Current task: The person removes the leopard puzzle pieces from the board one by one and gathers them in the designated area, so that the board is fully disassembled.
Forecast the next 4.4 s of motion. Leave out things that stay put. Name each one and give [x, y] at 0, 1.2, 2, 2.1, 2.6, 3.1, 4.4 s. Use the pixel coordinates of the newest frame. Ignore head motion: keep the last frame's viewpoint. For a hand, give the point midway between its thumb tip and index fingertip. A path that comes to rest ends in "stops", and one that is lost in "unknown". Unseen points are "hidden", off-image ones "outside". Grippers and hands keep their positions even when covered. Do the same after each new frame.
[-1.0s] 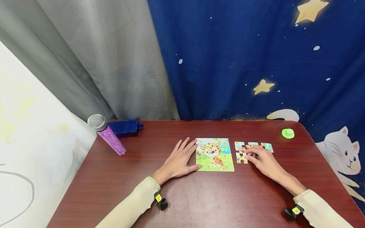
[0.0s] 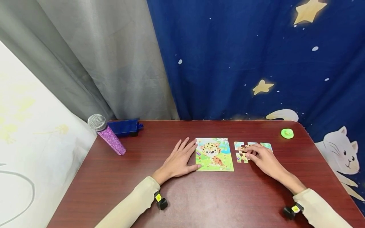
leopard face puzzle piece: [214, 154] [214, 154] [214, 154] [214, 154] [213, 154] [213, 153] [236, 152]
right hand: [241, 154] [218, 153] [213, 153] [213, 154] [212, 155] [213, 153] [237, 148]

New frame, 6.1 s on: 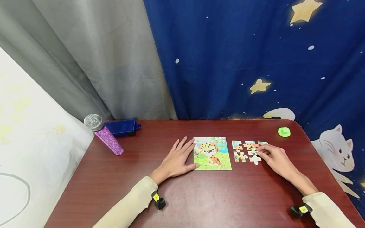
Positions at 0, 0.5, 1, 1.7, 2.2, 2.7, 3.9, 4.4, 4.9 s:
right hand: [255, 151] [254, 152] [255, 152] [252, 154] [237, 155] [225, 155] [221, 155] stops

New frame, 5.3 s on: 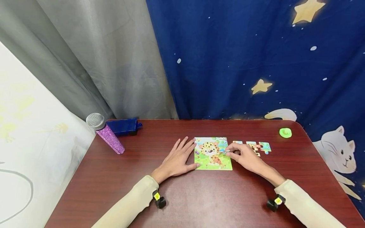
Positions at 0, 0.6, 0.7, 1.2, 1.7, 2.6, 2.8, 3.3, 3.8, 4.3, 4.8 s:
blue and green puzzle piece: [224, 152] [243, 150] [247, 149] [261, 152] [269, 155] [269, 157] stops
right hand: [223, 154] [243, 149] [247, 148] [261, 149] [270, 152] [270, 154] stops

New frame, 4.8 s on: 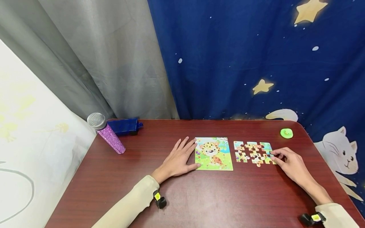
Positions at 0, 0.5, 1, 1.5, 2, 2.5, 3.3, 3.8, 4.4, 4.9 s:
right hand: [269, 156] [259, 154] [240, 156] [223, 160] [212, 162] [205, 164] [203, 163] [204, 164] [203, 161] [206, 159]

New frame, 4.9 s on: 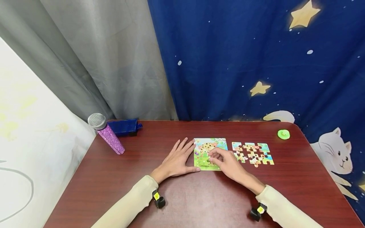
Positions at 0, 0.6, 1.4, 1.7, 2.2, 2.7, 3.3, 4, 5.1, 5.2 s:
green corner puzzle piece: [205, 160] [225, 158] [241, 167] [242, 169] stops
right hand: [205, 159] [226, 156] [243, 165] [243, 167] [242, 167] [242, 168] [242, 169] [237, 166] [216, 162] [215, 163]

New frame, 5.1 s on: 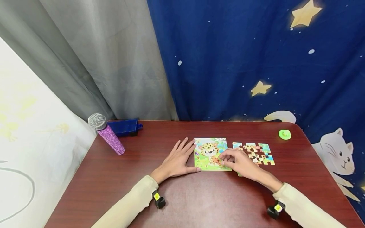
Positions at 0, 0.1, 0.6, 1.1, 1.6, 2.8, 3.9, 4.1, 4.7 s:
green and orange puzzle piece: [213, 165] [213, 165] [213, 165] [213, 165] [214, 165] [214, 163] [231, 160] [235, 161] [247, 163]
right hand: [217, 162] [215, 163] [214, 164] [213, 164] [213, 164] [214, 161] [233, 159] [238, 160] [250, 161]

